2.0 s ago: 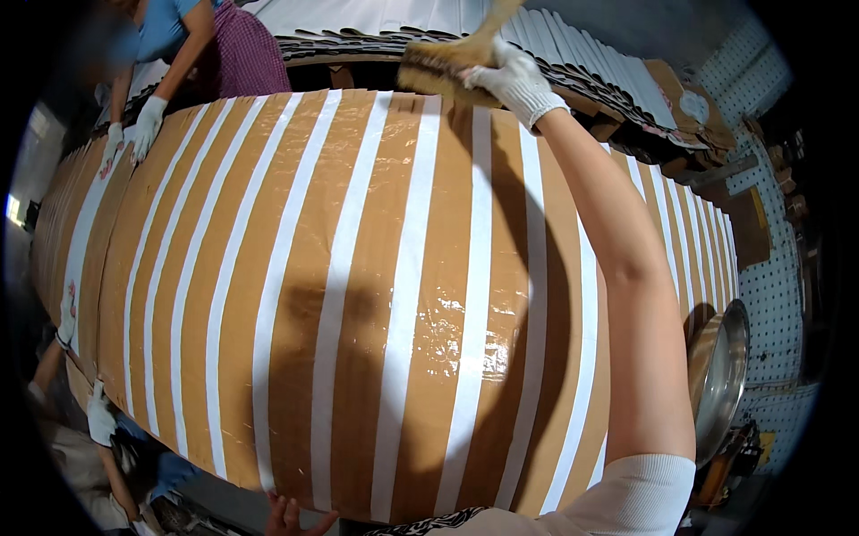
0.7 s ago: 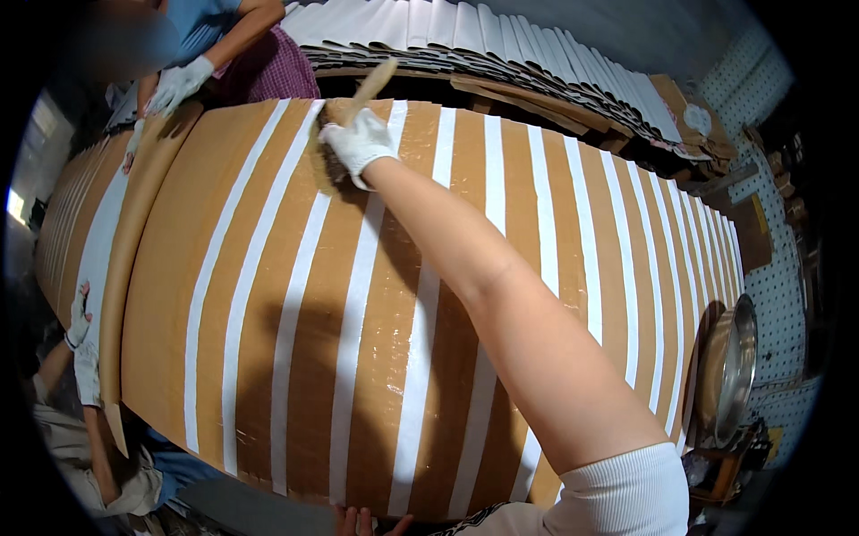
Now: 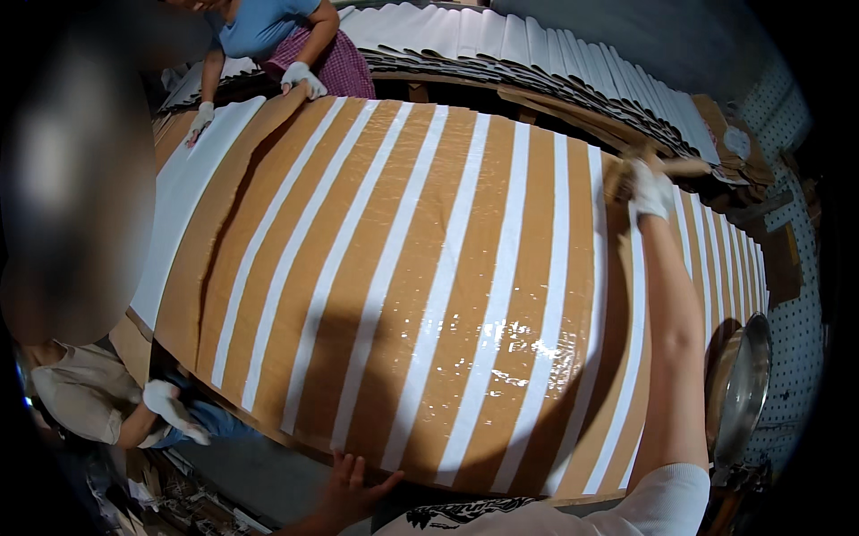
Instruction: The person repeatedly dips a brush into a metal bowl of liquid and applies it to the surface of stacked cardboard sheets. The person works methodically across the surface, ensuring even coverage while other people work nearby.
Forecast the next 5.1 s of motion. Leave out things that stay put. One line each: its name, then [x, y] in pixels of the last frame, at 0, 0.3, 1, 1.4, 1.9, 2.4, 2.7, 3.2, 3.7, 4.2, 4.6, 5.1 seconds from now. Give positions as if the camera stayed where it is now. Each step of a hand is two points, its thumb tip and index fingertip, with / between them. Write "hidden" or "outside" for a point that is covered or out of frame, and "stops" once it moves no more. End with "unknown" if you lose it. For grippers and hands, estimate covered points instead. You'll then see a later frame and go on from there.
wide wooden-handled brush: [631, 176] [356, 147] [658, 251] [348, 204] [666, 323] [376, 295] [627, 375] [403, 384] [578, 416] [642, 428] [533, 490] [534, 508]
left hand: [378, 488]/[399, 475] [382, 479]/[403, 467] [378, 472]/[395, 462] [385, 475]/[399, 462] [375, 466]/[394, 453] [377, 467]/[395, 455] [375, 468]/[397, 455] [372, 469]/[399, 459] [365, 470]/[398, 456] [359, 472]/[396, 458] [361, 471]/[395, 457] [369, 476]/[399, 460]
right hand: [636, 155]/[633, 165] [355, 161]/[364, 148] [668, 239]/[669, 253] [351, 221]/[362, 203] [670, 311]/[678, 316] [375, 321]/[383, 293] [628, 371]/[645, 354] [393, 405]/[410, 366] [562, 434]/[573, 415] [637, 427]/[658, 405] [543, 493]/[539, 479] [545, 518]/[540, 505]

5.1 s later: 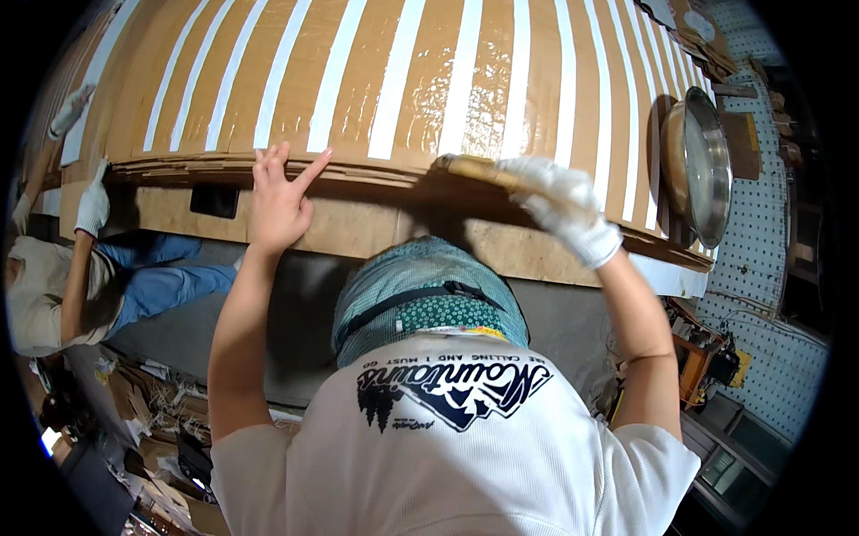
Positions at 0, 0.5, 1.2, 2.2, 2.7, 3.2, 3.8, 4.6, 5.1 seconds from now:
wide wooden-handled brush: [494, 177] [448, 104] [376, 102] outside outside outside [571, 8] outside [449, 70]
left hand: [299, 198]/[329, 154] [322, 210]/[339, 165] [297, 156]/[270, 133] [284, 183]/[247, 167] [288, 191]/[254, 183] [290, 191]/[252, 172] [291, 173]/[255, 154] [285, 164]/[242, 156] [295, 158]/[248, 149]
right hand: [512, 198]/[499, 166] [483, 132]/[484, 116] [397, 112]/[377, 91] [357, 6]/[359, 4] outside outside outside/[576, 14] [508, 5]/[526, 7] [459, 94]/[490, 92]

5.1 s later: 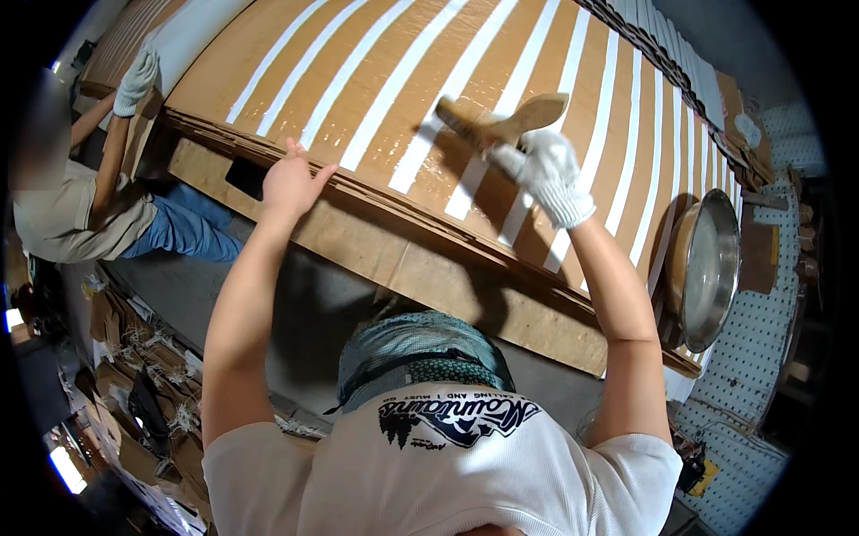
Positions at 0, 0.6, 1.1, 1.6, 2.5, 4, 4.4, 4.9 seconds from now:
wide wooden-handled brush: [489, 130] [500, 63] [368, 128] [536, 289] [638, 425] [741, 313] [753, 311] [726, 288]
large round metal bowl: [705, 271] [705, 271] [705, 271] [705, 271] [694, 265] [728, 292] stops
left hand: [334, 168]/[295, 145] [315, 192]/[311, 144] [309, 196]/[306, 149] [367, 234]/[372, 203] [644, 224]/[638, 219] [701, 225]/[695, 235] [705, 243]/[698, 235] [588, 373]/[582, 366]
right hand: [491, 154]/[520, 159] [497, 82]/[525, 92] [400, 138]/[381, 113] [533, 301]/[536, 317] [643, 435]/[644, 420] [753, 320]/[745, 306] [760, 320]/[756, 307] [729, 287]/[729, 289]

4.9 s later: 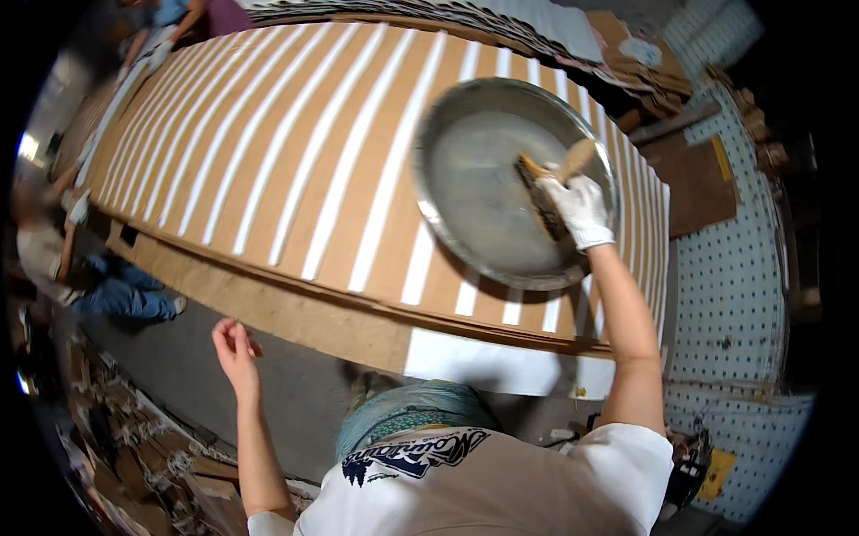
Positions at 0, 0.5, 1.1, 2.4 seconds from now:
wide wooden-handled brush: [546, 188] [613, 187] [324, 68] [280, 48]
left hand: [237, 326]/[234, 319] [231, 472]/[232, 468] [175, 398]/[170, 386] [182, 265]/[184, 252]
right hand: [544, 181]/[564, 189] [631, 175]/[625, 179] [332, 43]/[336, 50] [280, 54]/[292, 45]

